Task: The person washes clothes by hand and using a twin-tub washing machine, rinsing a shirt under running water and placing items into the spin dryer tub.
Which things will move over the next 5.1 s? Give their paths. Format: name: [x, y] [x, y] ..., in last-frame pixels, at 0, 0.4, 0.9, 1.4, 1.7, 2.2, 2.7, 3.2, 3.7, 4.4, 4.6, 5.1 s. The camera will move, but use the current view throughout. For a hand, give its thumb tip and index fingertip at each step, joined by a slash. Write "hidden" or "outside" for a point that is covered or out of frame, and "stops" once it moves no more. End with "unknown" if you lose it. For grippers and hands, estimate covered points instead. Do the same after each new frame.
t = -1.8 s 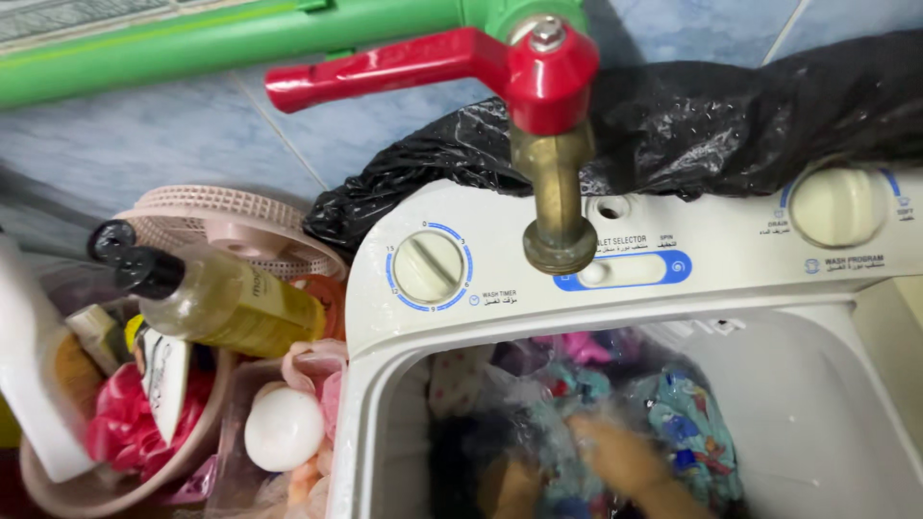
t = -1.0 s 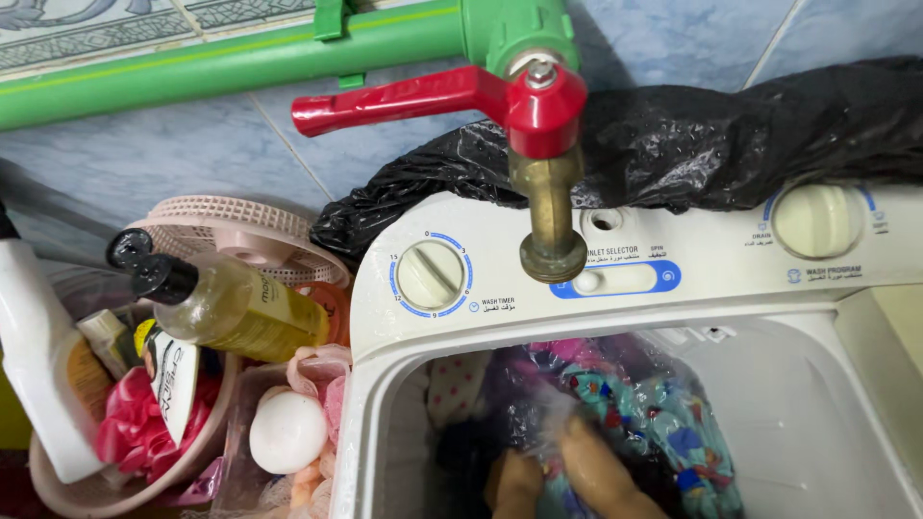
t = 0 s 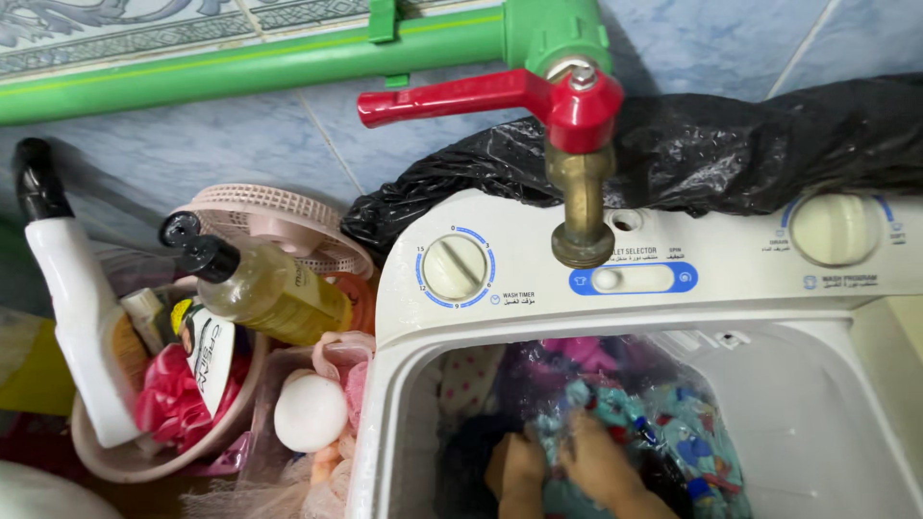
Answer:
turquoise cartoon-print garment: [565, 440] [599, 483] [669, 490] outside hidden hidden outside hidden hidden hidden hidden hidden
left hand: [535, 432]/[527, 449] [575, 431]/[568, 432] [592, 400]/[620, 404] [744, 480]/[833, 452] outside/[808, 494] outside unknown
right hand: [578, 460]/[583, 424] [598, 473]/[613, 470] [664, 441]/[676, 404] unknown

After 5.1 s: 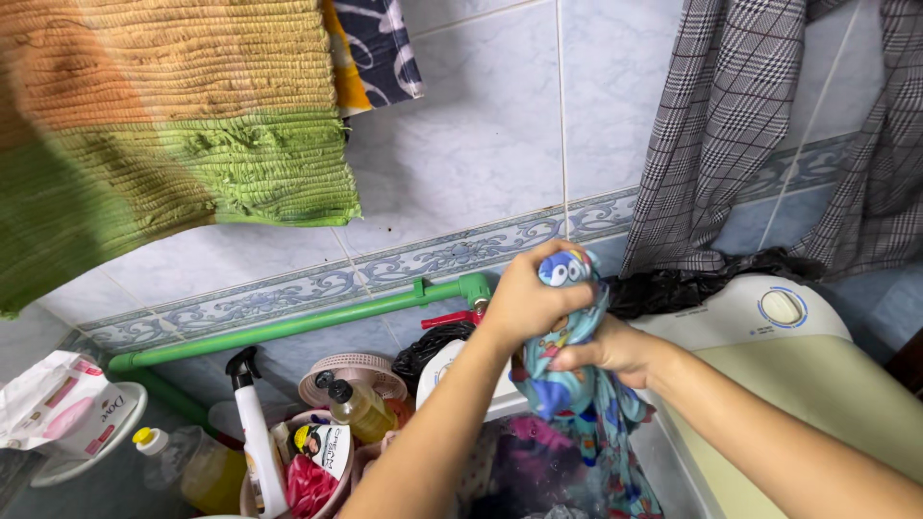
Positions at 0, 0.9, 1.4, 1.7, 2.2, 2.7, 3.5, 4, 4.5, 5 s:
turquoise cartoon-print garment: [570, 353] [575, 307] [584, 299] [572, 311] [573, 246] [585, 299] [589, 295] [576, 306] [585, 311] [594, 314]
left hand: [596, 294]/[589, 251] [565, 241]/[539, 227] [602, 231]/[584, 233] [576, 252]/[558, 248] [521, 373]/[550, 374] [518, 329]/[573, 298] [556, 316]/[585, 294] [591, 324]/[595, 320] [578, 335]/[590, 332] [579, 339]/[595, 335]
right hand: [555, 365]/[536, 340] [537, 348]/[556, 274] [529, 329]/[538, 296] [528, 338]/[541, 311] [541, 262]/[547, 230] [557, 323]/[575, 271] [562, 334]/[575, 305] [564, 345]/[576, 333] [573, 348]/[582, 335] [582, 351]/[591, 337]

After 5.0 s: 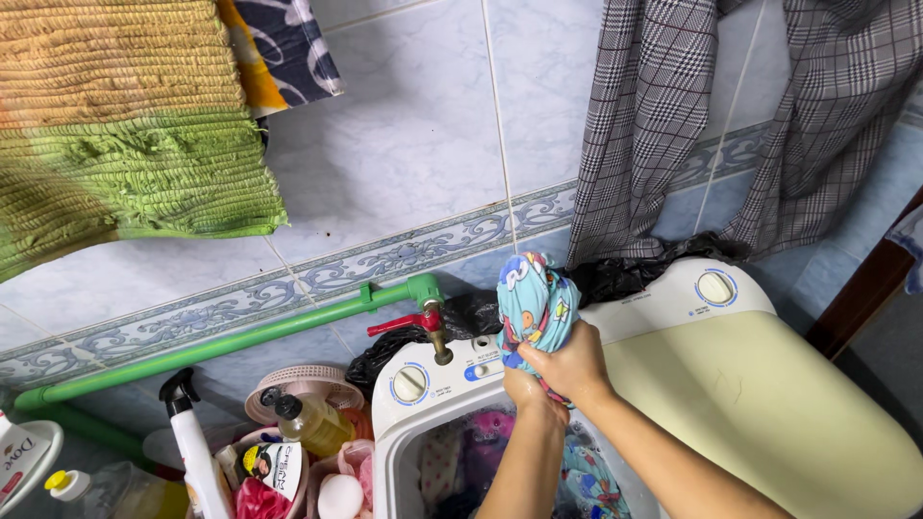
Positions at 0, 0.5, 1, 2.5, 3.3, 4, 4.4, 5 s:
turquoise cartoon-print garment: [535, 307] [641, 294] [695, 368] hidden hidden hidden [714, 366] [714, 366]
turquoise cartoon-print garment: [587, 482] [587, 482] [587, 482] [587, 482] [594, 486] [544, 463] [506, 445] [484, 393]
left hand: [524, 334]/[539, 328] [586, 312]/[621, 320] [618, 325]/[618, 329] [483, 473]/[477, 469] [496, 477]/[490, 471] [496, 480]/[490, 474] [477, 436]/[497, 435] [478, 400]/[491, 377]
right hand: [524, 347]/[532, 331] [610, 326]/[626, 303] [687, 402]/[702, 328] [506, 497]/[509, 483] [560, 473]/[571, 467] [546, 504]/[546, 500] [480, 434]/[495, 434] [472, 345]/[463, 352]

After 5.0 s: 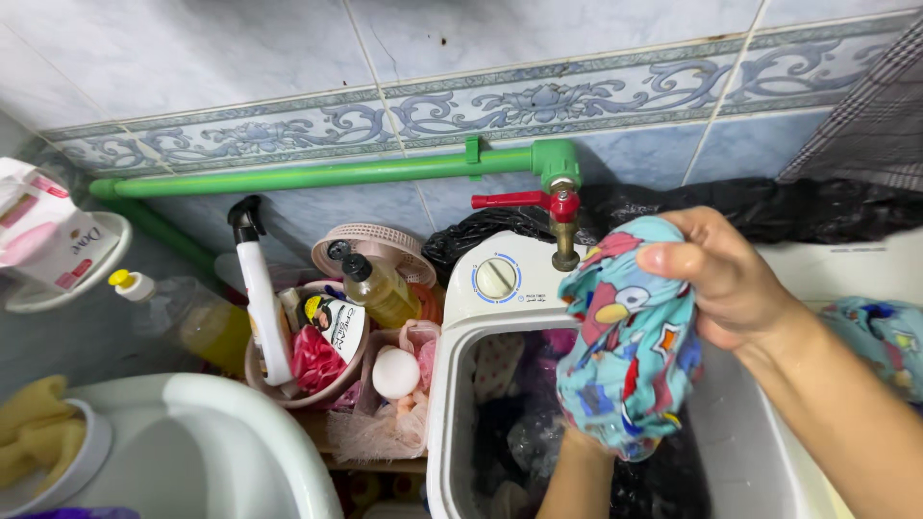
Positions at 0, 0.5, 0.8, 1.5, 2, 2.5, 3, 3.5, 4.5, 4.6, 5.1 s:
turquoise cartoon-print garment: [630, 334] [623, 349] [644, 350] [704, 359] [727, 340] [710, 323] [726, 327] [737, 292] [723, 268] [710, 270] [734, 300]
left hand: [610, 337]/[630, 308] [576, 309]/[598, 285] [610, 305]/[602, 289] [670, 255]/[673, 262] [780, 255]/[733, 249] [708, 224]/[707, 243] [624, 151]/[627, 162] outside [719, 241]/[731, 178] [716, 211]/[742, 159] [831, 126]/[835, 104]
right hand: [654, 261]/[623, 267] [606, 369]/[635, 283] [640, 320]/[641, 301] [757, 279]/[686, 303] [761, 257]/[723, 255] [761, 258]/[719, 253] [858, 317]/[897, 286] [874, 232]/[845, 200] outside outside [905, 386]/outside

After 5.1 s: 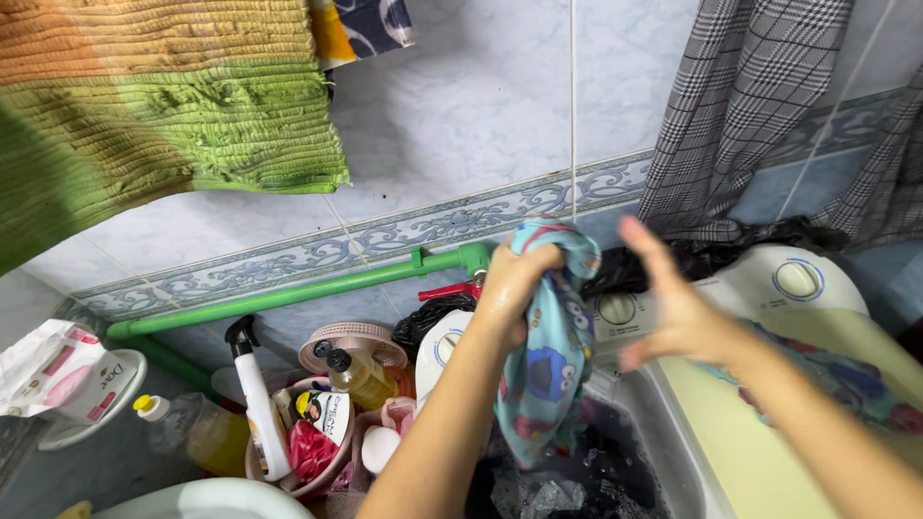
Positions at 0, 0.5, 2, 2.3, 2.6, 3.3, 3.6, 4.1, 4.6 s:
turquoise cartoon-print garment: [548, 334] [597, 358] [569, 318] [556, 310] [562, 310] [547, 296] [532, 287] [562, 264] [557, 275]
left hand: [555, 253]/[559, 241] [539, 280]/[555, 259] [572, 351]/[570, 360] [570, 311]/[565, 321] [572, 288]/[575, 298] [524, 317]/[551, 292] [508, 281]/[525, 255] [507, 269]/[537, 250] [516, 268]/[546, 254]
right hand: [626, 364]/[634, 224] [581, 277]/[548, 285] [564, 316]/[551, 269] [558, 298]/[562, 255] [562, 299]/[564, 252] [550, 265]/[573, 229] [535, 314]/[564, 242] [568, 290]/[593, 240] [567, 302]/[578, 269]

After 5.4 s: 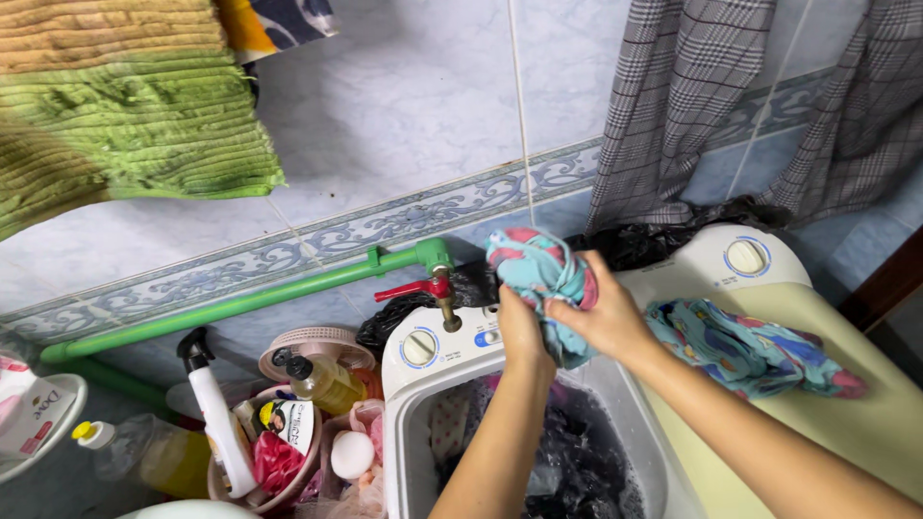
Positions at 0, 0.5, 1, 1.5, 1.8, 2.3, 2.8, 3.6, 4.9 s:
turquoise cartoon-print garment: [544, 285] [742, 311] [766, 347] [725, 348] [746, 338] [746, 338] hidden hidden hidden
left hand: [503, 275]/[530, 258] [689, 292]/[663, 271] [741, 337]/[721, 312] [667, 353]/[655, 339] [564, 378]/[562, 388] [489, 430]/[483, 429] [490, 427]/[485, 422] [481, 445]/[474, 437] [484, 451]/[469, 435]
right hand: [547, 303]/[560, 265] [732, 301]/[790, 258] [747, 294]/[815, 283] [698, 305]/[716, 281] [571, 373]/[575, 371] [522, 410]/[528, 394] [517, 450]/[512, 441] [526, 461]/[526, 455] [486, 466]/[486, 460]

